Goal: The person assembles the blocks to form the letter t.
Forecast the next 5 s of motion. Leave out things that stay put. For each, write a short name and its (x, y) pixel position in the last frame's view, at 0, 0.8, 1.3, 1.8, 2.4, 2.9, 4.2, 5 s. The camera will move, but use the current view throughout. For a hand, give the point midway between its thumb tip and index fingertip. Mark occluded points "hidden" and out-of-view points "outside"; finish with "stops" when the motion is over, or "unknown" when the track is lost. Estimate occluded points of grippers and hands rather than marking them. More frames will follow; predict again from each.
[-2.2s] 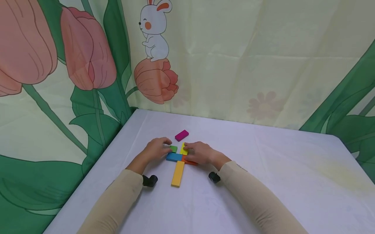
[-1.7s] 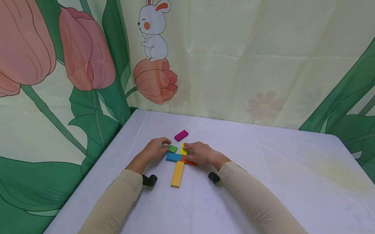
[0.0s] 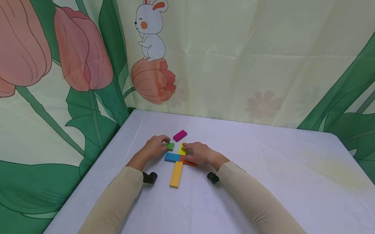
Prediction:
small green square block: (171, 147) (167, 146) (166, 149) (169, 153) (171, 163) (169, 171) (171, 193) (173, 194)
left hand: (172, 145) (169, 145) (167, 149) (171, 154) (172, 165) (170, 174) (173, 198) (175, 199)

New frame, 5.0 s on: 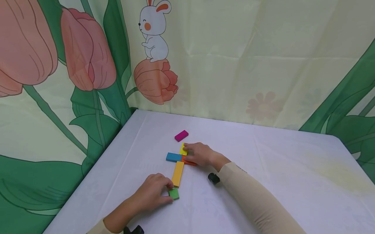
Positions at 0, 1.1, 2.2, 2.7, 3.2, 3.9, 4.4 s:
left hand: (176, 198) (178, 197) (178, 197) (177, 190) (176, 171) (183, 161) (183, 163)

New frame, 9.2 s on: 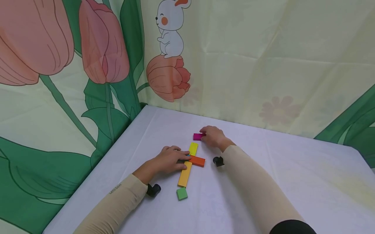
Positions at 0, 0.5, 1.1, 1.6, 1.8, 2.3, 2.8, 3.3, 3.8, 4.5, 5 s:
magenta rectangular block: (199, 136) (202, 137) (203, 141) (205, 149) (205, 153) (205, 168) (203, 181) (201, 185) (200, 188) (200, 193) (199, 200)
right hand: (203, 136) (206, 138) (208, 143) (209, 151) (209, 156) (209, 172) (206, 185) (204, 189) (203, 190) (202, 195) (202, 203)

